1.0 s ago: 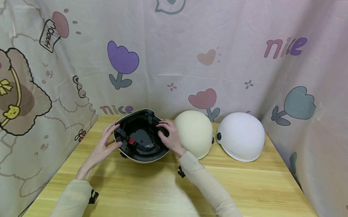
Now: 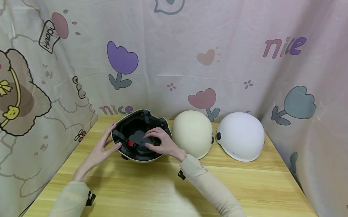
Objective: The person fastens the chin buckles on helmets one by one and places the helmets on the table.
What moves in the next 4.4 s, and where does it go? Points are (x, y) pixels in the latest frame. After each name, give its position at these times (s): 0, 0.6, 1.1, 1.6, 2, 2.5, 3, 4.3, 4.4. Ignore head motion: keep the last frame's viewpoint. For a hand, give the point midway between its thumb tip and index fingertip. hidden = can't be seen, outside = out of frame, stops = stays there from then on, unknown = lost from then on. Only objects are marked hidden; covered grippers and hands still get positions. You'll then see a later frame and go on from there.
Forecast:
right hand: (141, 144) (133, 155) (133, 161) (133, 161) (131, 156) (128, 149) (128, 142) (124, 125) (125, 124)

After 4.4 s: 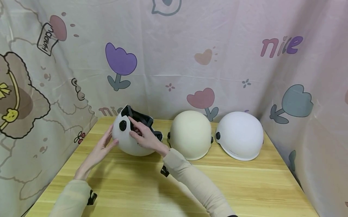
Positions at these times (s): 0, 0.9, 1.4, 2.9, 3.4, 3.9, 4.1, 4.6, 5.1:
right hand: (124, 125) (135, 117) (142, 115) (148, 118) (146, 121) (147, 122) (149, 124) (149, 129) (143, 133)

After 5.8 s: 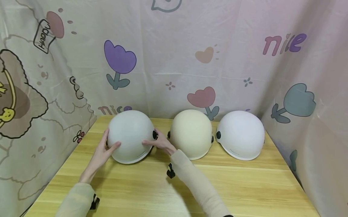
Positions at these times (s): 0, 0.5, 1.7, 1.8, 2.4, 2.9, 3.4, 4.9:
left hand: (108, 135) (108, 133) (108, 130) (108, 130) (108, 130) (107, 129) (108, 130) (127, 136)
right hand: (143, 134) (142, 132) (142, 132) (142, 132) (142, 132) (143, 132) (144, 133) (168, 135)

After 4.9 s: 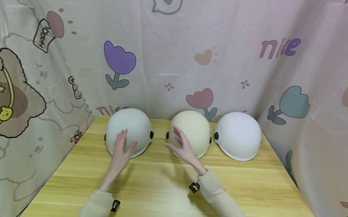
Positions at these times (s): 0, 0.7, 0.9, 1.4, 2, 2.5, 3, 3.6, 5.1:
left hand: (126, 136) (146, 138) (150, 139) (159, 137) (166, 135) (167, 137) (169, 138) (167, 142) (162, 143)
right hand: (167, 136) (192, 133) (196, 133) (200, 135) (202, 137) (201, 137) (201, 137) (199, 137) (198, 139)

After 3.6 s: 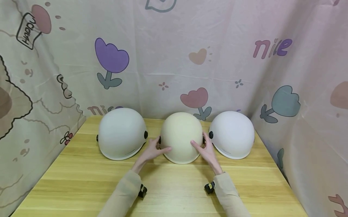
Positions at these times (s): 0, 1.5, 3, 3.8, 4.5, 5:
left hand: (161, 142) (157, 143) (157, 145) (155, 145) (153, 143) (151, 141)

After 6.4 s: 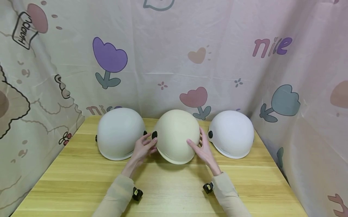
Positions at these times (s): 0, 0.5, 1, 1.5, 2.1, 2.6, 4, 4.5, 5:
left hand: (149, 137) (152, 137) (154, 134) (153, 128) (155, 119) (156, 116) (151, 130) (150, 133) (153, 136)
right hand: (191, 134) (191, 133) (193, 132) (193, 131) (191, 131) (189, 131) (198, 129) (199, 129) (201, 131)

